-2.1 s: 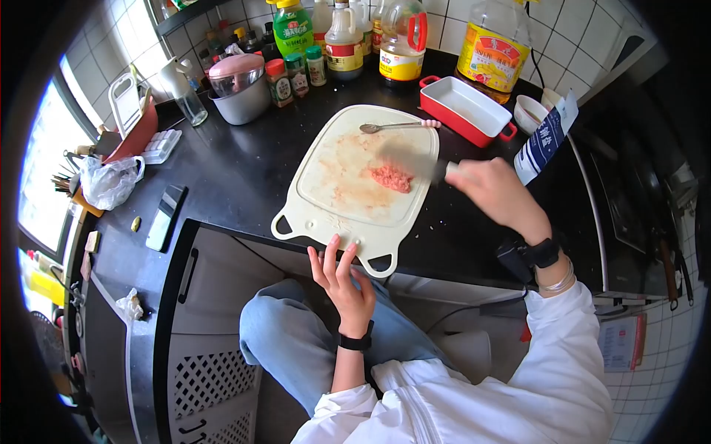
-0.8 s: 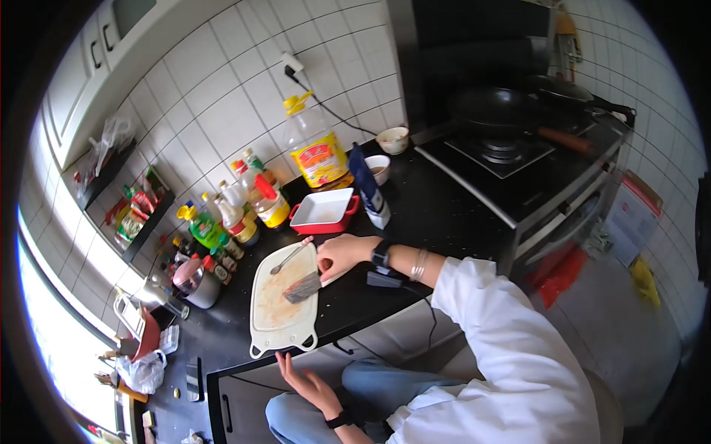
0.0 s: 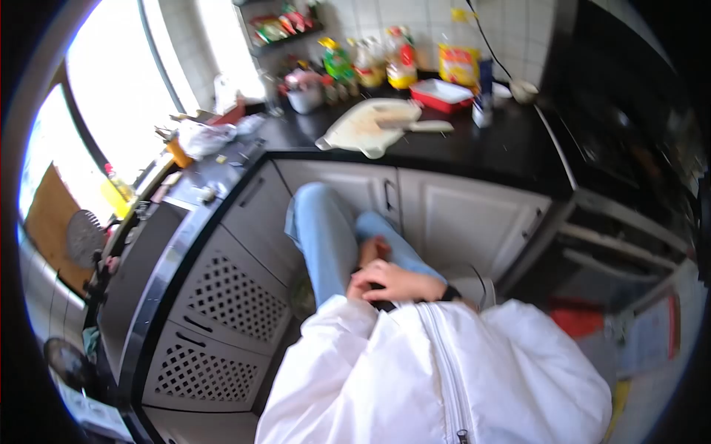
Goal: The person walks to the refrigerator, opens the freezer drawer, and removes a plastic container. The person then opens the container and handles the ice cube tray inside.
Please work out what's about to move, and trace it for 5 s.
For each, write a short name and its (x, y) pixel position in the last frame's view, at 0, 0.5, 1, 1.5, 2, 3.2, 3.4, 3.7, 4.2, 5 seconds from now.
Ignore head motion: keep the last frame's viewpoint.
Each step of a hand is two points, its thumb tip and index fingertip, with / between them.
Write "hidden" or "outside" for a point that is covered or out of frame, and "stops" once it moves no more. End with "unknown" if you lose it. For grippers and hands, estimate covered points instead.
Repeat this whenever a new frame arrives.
left hand: (370, 233)/(378, 230) (378, 245)/(384, 244) stops
right hand: (368, 297)/(358, 284) (371, 306)/(352, 297) (372, 321)/(353, 306) stops

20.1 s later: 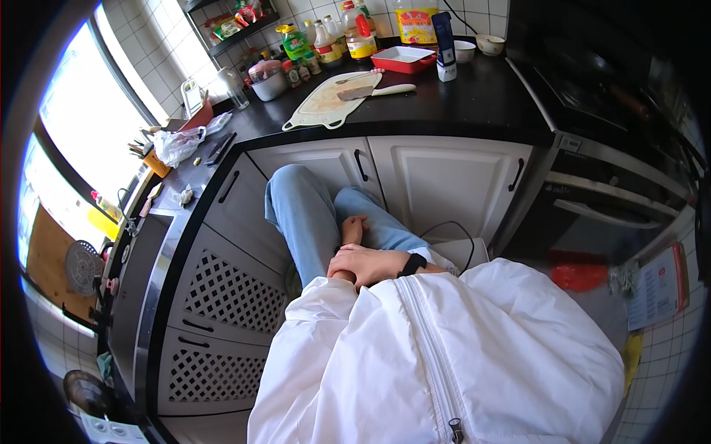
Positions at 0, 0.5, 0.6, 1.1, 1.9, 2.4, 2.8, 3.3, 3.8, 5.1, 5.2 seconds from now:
left hand: (357, 219)/(364, 216) (357, 219)/(364, 216) (357, 219)/(364, 216) (357, 218)/(364, 216) (357, 219)/(365, 217) (356, 218)/(364, 217) (357, 217)/(364, 217) (359, 217)/(364, 216) (351, 212)/(358, 208) (371, 188)/(377, 184) (368, 195)/(373, 187)
right hand: (355, 293)/(332, 279) (357, 294)/(334, 279) (357, 294)/(335, 280) (356, 295)/(334, 280) (355, 296)/(336, 281) (355, 296)/(335, 282) (355, 291)/(336, 281) (353, 293)/(336, 280) (353, 292)/(327, 278) (378, 187)/(371, 206) (373, 184)/(366, 203)

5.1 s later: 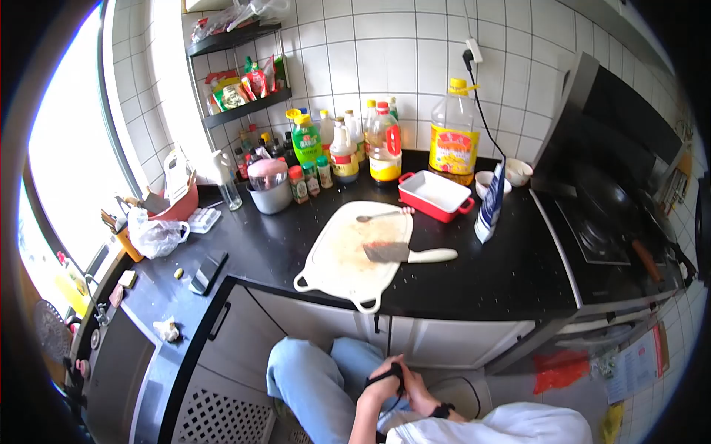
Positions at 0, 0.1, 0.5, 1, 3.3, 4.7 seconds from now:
left hand: (399, 368)/(403, 361) (395, 374)/(398, 362) (339, 357)/(327, 303) (325, 322)/(307, 285) (404, 407)/(452, 393) (401, 348)/(381, 333)
right hand: (403, 362)/(393, 376) (399, 361)/(389, 376) (376, 361)/(376, 376) (368, 367)/(381, 383) (373, 369)/(383, 383) (390, 390)/(397, 400)

